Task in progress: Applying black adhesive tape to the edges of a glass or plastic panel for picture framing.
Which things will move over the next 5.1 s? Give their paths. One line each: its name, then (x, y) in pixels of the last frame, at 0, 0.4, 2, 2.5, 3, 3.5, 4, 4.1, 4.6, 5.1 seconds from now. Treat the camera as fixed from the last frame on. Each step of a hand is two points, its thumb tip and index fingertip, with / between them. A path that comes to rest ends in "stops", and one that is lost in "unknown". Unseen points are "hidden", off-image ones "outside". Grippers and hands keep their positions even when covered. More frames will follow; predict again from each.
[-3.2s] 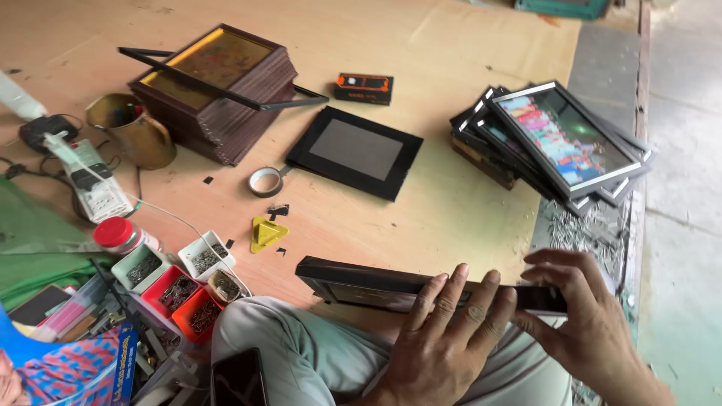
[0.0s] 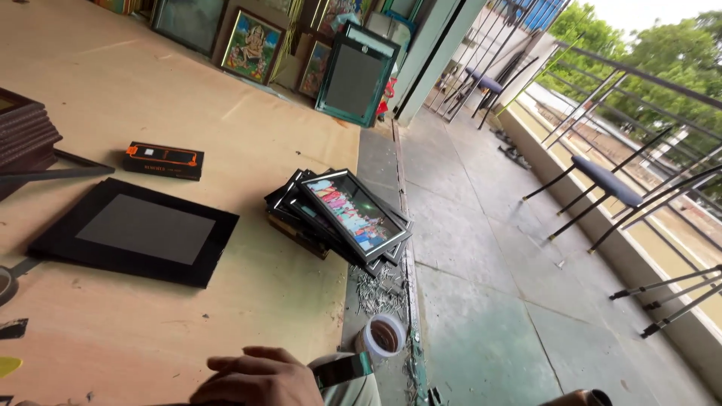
black picture frame: hidden outside outside (206, 390) (194, 403) outside outside outside (168, 390) outside
right hand: (207, 405)/(206, 401) outside unknown

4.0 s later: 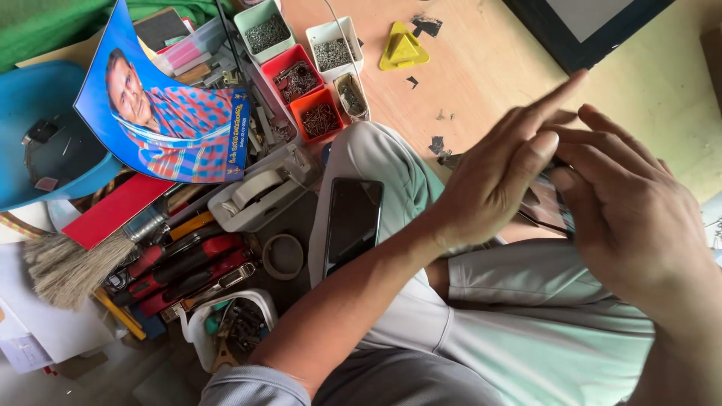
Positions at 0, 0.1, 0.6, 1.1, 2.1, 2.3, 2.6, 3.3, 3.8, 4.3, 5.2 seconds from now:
black picture frame: (541, 197) (547, 201) (591, 205) (490, 167) (615, 225) (599, 229) (597, 221) (593, 223) (591, 234) (603, 222) (625, 200)
black adhesive tape roll: outside outside outside outside outside outside outside outside outside outside (656, 385)
slim utility knife: hidden hidden hidden hidden outside outside (693, 321) (687, 318) outside outside hidden
left hand: (548, 137)/(566, 87) (551, 136)/(568, 107) (539, 98)/(537, 129) (507, 115)/(487, 146) outside outside outside outside outside (718, 335)/outside (681, 217)/outside
right hand: (561, 174)/(549, 147) (566, 169)/(564, 148) (661, 218)/(701, 199) outside (712, 364)/outside (713, 339)/outside (676, 317)/(704, 336) (663, 306)/(696, 331) outside outside outside

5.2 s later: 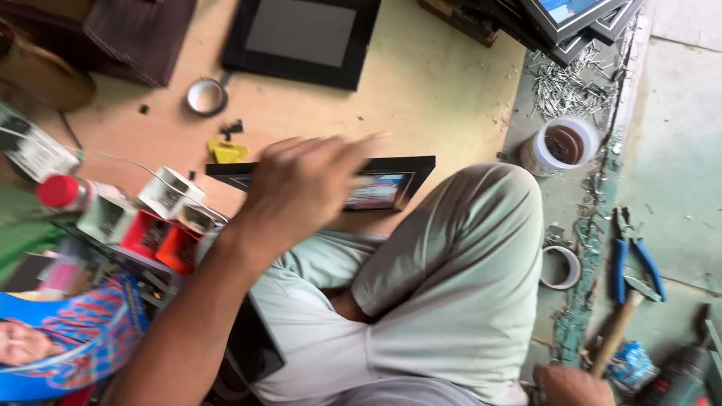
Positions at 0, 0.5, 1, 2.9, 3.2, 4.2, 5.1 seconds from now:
black picture frame: (333, 184) (330, 190) (244, 194) (396, 224) (431, 249) (438, 310) (442, 320)
crumpled grey rag: hidden hidden (234, 194) (351, 290) (459, 254) (434, 280) (610, 293)
left hand: (358, 175)/(370, 148) (242, 186)/(238, 170) (280, 156)/(271, 140) (274, 223)/(283, 201) (348, 235)/(354, 227) (373, 290)/(374, 269) (360, 254)/(363, 237)

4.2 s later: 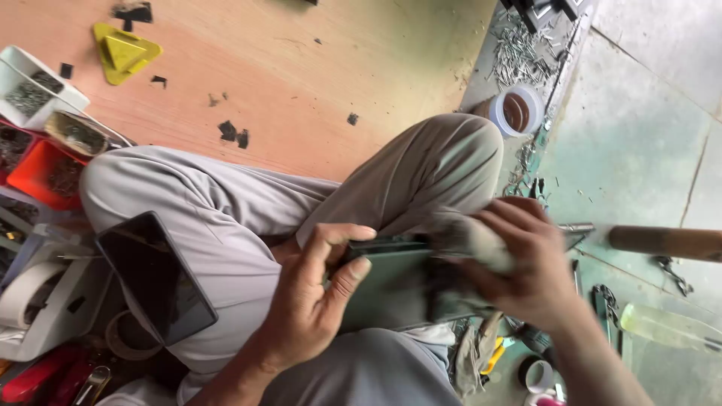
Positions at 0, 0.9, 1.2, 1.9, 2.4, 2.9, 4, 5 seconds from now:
black picture frame: (434, 282) (418, 286) (412, 280) (395, 274) (404, 275) (391, 245) stops
black adhesive tape roll: (485, 225) (485, 225) (485, 225) (485, 225) (510, 240) (556, 266) (539, 289) hidden
crumpled grey rag: (465, 257) (561, 264) (522, 281) (480, 359) stops
left hand: (364, 260)/(365, 235) (337, 214)/(339, 194) (328, 206)/(327, 188) (299, 190)/(299, 186) (289, 189)/(295, 182) (458, 281)/(442, 199) (325, 224)/(318, 228) (270, 174)/(266, 188)
right hand: (459, 265)/(463, 224) (569, 250)/(561, 240) (527, 265)/(522, 257) (491, 285)/(493, 281) (491, 249)/(496, 248) (541, 294)/(552, 287) (552, 274)/(542, 265) unknown

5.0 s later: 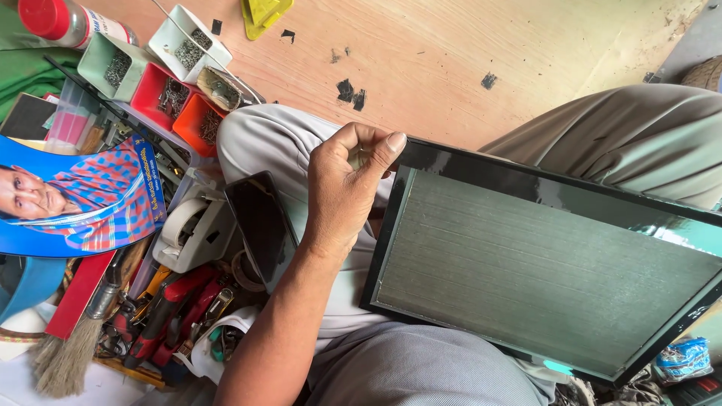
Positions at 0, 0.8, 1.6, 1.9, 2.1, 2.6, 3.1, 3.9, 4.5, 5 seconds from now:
black picture frame: (541, 265) (541, 246) (543, 241) (542, 241) (536, 234) (523, 229) (539, 238) (514, 238) (525, 234) (536, 256)
left hand: (401, 136)/(395, 150) (401, 136)/(394, 142) (406, 129)/(398, 129) (406, 128)/(397, 129) (405, 127)/(395, 130) (405, 125)/(392, 128) (399, 126)/(392, 131) (396, 122)/(391, 140) (415, 119)/(408, 125) (402, 127)/(398, 124)

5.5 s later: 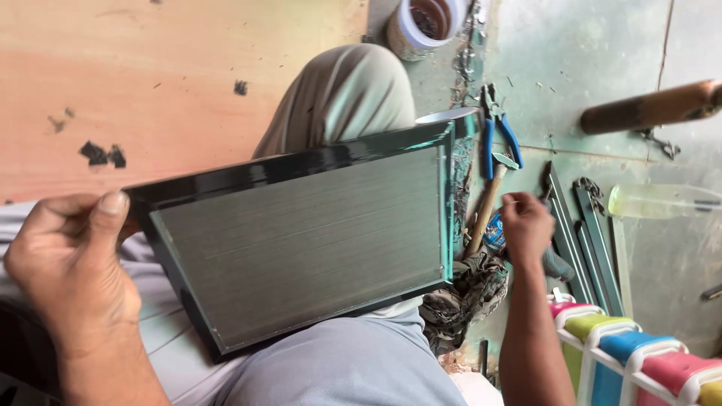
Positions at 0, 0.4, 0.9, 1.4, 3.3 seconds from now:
black picture frame: (310, 242) (324, 225) (314, 236) (239, 298) outside
slim utility knife: hidden hidden (459, 175) (480, 220) hidden
left hand: (120, 198)/(103, 199) (145, 192)/(127, 194) (123, 204)/(103, 190) (81, 205)/(88, 198) outside
right hand: (508, 193)/(510, 195) (399, 210)/(423, 178) (467, 191)/(471, 185) (447, 207)/(439, 197) unknown

